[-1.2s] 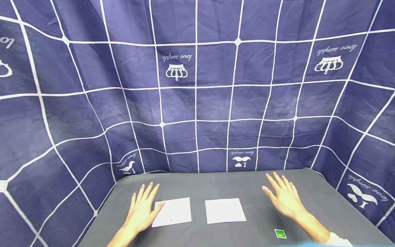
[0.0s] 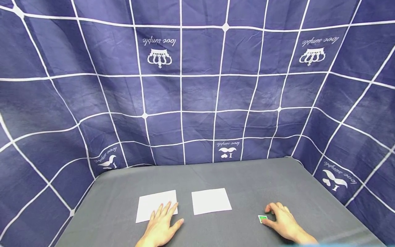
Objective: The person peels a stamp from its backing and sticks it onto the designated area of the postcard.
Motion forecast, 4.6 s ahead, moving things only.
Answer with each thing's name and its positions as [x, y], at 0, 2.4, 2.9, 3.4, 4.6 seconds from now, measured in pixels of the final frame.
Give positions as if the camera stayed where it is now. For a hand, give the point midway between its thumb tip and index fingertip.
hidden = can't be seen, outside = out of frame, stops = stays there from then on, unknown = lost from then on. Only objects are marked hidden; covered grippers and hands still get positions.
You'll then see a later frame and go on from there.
white postcard with a small mark: [157, 206] hidden [194, 239] stops
green postage stamp: [263, 219] [258, 215] [259, 219] [260, 214] [256, 210]
right hand: [264, 221] [258, 218] [259, 222] [262, 218] [259, 215]

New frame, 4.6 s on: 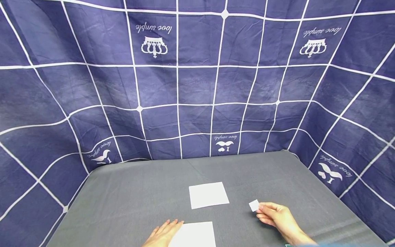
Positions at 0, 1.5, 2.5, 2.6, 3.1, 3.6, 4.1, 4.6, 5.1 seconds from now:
green postage stamp: [254, 205] [223, 213] [203, 224] [203, 225] [203, 226] [202, 227] [203, 229] stops
left hand: [181, 241] [185, 223] [197, 230] [197, 230] [196, 233] [195, 234] [197, 239] [199, 243] [200, 244]
right hand: [257, 210] [226, 218] [205, 230] [204, 230] [204, 232] [204, 234] stops

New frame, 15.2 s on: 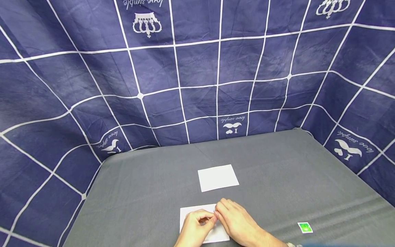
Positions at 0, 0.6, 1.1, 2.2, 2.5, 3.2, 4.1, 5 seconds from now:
white stamp backing paper: hidden hidden [222, 211] [226, 210] [226, 210] [229, 210] [255, 199] [324, 194]
right hand: [214, 217] [217, 216] [219, 213] [226, 211] [227, 211] [230, 211] [259, 201] [335, 198]

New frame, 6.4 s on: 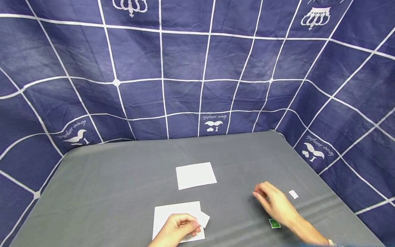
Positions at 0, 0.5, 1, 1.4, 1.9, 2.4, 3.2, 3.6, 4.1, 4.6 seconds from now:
white postcard with a small mark: [178, 222] [178, 222] [178, 222] [178, 222] [180, 222] [181, 225] [181, 229] [183, 232] stops
green postage stamp: [203, 220] [211, 233] [212, 229] [221, 209] [223, 208] [226, 210] [223, 216] [217, 228] [209, 237] [206, 240]
left hand: [196, 230] [202, 243] [202, 239] [188, 220] [186, 227] [186, 231] [179, 225] [183, 231] [200, 242] [198, 244]
right hand: [254, 197] [215, 232] [216, 230] [223, 216] [225, 216] [227, 218] [226, 224] [220, 235] [215, 243] [211, 246]

